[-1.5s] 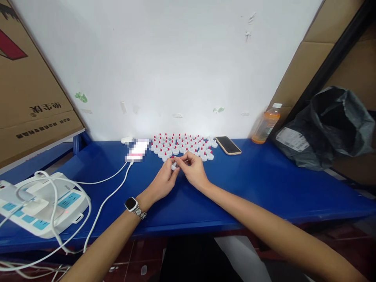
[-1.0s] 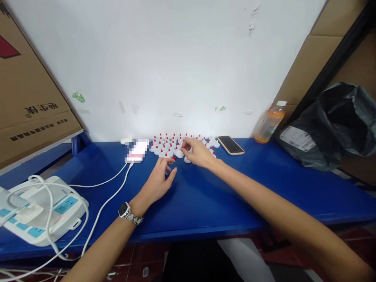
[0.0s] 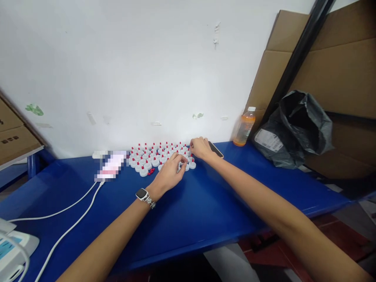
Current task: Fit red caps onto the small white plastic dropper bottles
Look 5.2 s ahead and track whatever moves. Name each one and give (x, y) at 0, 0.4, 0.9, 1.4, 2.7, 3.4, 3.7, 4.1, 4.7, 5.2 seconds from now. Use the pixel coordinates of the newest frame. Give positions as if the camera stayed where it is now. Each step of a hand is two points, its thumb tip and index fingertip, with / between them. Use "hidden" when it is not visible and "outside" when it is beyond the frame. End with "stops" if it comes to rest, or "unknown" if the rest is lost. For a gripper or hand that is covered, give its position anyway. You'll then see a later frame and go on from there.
white plastic dropper top: (191, 149) (191, 148) (140, 183) (138, 182) (158, 178) (169, 172) (178, 170) hidden hidden hidden
white plastic dropper top: hidden hidden hidden hidden (196, 154) (196, 154) (199, 152) (199, 150) (155, 182) (137, 186)
left hand: (186, 163)/(188, 164) (179, 165)/(179, 159) (146, 184)/(145, 188) (144, 183)/(143, 187) (163, 181)/(166, 172) (168, 177)/(167, 178) (178, 173)/(174, 176) (196, 166)/(194, 169) (160, 185)/(161, 185) (144, 188)/(143, 190)
right hand: (193, 147)/(192, 148) (193, 145)/(192, 144) (156, 176)/(156, 174) (148, 176)/(149, 175) (159, 175)/(163, 178) (173, 173)/(168, 167) (201, 154)/(199, 150) (201, 148)/(199, 150) (165, 174)/(163, 172) (150, 175)/(151, 173)

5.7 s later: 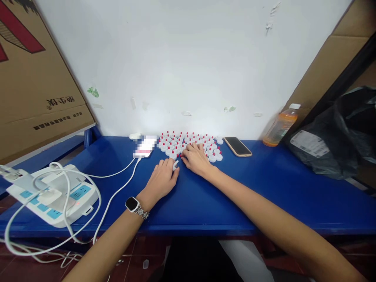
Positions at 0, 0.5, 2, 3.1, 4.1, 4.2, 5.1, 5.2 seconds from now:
white plastic dropper top: (176, 164) (186, 162) (190, 153) hidden hidden hidden hidden hidden
white plastic dropper top: hidden hidden hidden (202, 155) (181, 163) (186, 163) stops
small red cap: hidden hidden hidden hidden (190, 149) (190, 154) (185, 159) (185, 157)
left hand: (178, 168)/(176, 170) (188, 165)/(186, 167) (191, 164)/(191, 161) (207, 161)/(206, 154) (184, 167)/(184, 167) (189, 168)/(189, 166) (189, 168)/(190, 163) (188, 168)/(188, 157)
right hand: (183, 157)/(183, 157) (188, 156)/(186, 155) (192, 155)/(189, 153) (208, 151)/(206, 154) (191, 153)/(189, 150) (192, 155)/(190, 152) (186, 158)/(189, 161) (187, 157)/(190, 159)

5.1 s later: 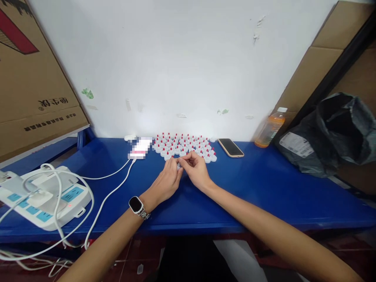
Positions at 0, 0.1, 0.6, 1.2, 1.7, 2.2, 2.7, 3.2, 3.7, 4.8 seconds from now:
white plastic dropper top: (179, 165) (179, 165) (180, 157) hidden hidden hidden hidden hidden hidden hidden
white plastic dropper top: (213, 139) (213, 139) (213, 139) (215, 139) (213, 138) (172, 165) (170, 166) (176, 167) (177, 167) (183, 160)
left hand: (183, 169)/(184, 164) (182, 169)/(182, 158) (179, 171)/(184, 165) (209, 152)/(210, 151) (208, 150)/(206, 137) (174, 169)/(173, 168) (173, 169)/(171, 171) (180, 170)/(179, 171) (180, 170)/(176, 154) (188, 169)/(172, 141)
right hand: (180, 159)/(183, 162) (181, 158)/(184, 160) (179, 155)/(178, 155) (217, 140)/(216, 137) (212, 136)/(212, 136) (177, 158)/(177, 158) (172, 155)/(173, 156) (178, 160)/(176, 165) (179, 160)/(178, 166) (187, 164)/(196, 143)

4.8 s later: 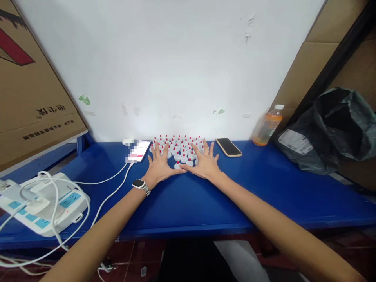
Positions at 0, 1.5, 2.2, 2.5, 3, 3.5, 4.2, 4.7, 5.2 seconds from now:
white plastic dropper top: hidden hidden hidden (184, 157) (185, 158) (188, 164) (194, 161) (196, 159) (190, 168)
left hand: (184, 171)/(168, 143) (185, 165)/(167, 143) (185, 163)/(175, 145) (179, 158)/(180, 156) (182, 152)/(181, 154) (186, 156)/(184, 165) (189, 158)/(187, 165) (179, 147)/(179, 160) (187, 165)/(189, 163)
right hand: (184, 166)/(193, 144) (187, 163)/(192, 144) (189, 161)/(191, 145) (187, 162)/(188, 148) (182, 163)/(182, 154) (188, 159)/(187, 168) (192, 154)/(193, 164) (191, 160)/(192, 163) (190, 168)/(189, 168)

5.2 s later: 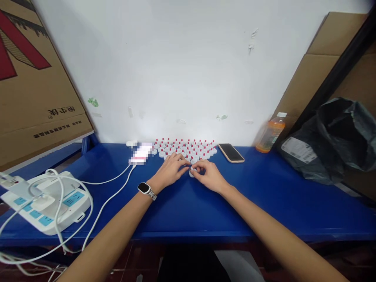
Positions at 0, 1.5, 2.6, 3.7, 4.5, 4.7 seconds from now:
white plastic dropper top: hidden (189, 162) (194, 161) (177, 168) (172, 169) (171, 170)
white plastic dropper top: hidden hidden hidden hidden (190, 162) (200, 163)
left hand: (190, 169)/(191, 167) (188, 151)/(183, 163) (188, 169)/(188, 167) (176, 168)/(176, 163) (187, 161)/(187, 165) (174, 148)/(175, 157)
right hand: (193, 172)/(191, 172) (189, 166)/(186, 161) (198, 158)/(200, 158) (179, 157)/(181, 156) (189, 164)/(187, 159) (200, 156)/(197, 154)

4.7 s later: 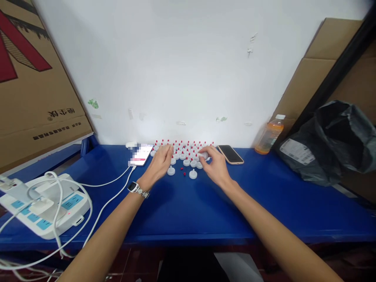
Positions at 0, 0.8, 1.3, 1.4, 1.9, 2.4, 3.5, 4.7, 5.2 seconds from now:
left hand: (174, 150)/(175, 158) (186, 159)/(186, 160) (189, 161)/(187, 164) (189, 160)/(187, 165) (183, 165)/(182, 166) (175, 160)/(175, 164) (183, 155)/(182, 154) (185, 165)/(184, 166) (189, 165)/(187, 167)
right hand: (200, 158)/(196, 155) (197, 162)/(196, 158) (190, 163)/(188, 161) (188, 164)/(186, 160) (192, 154)/(192, 153) (181, 157)/(181, 154) (194, 153)/(189, 152) (188, 161)/(188, 160) (200, 163)/(201, 163)

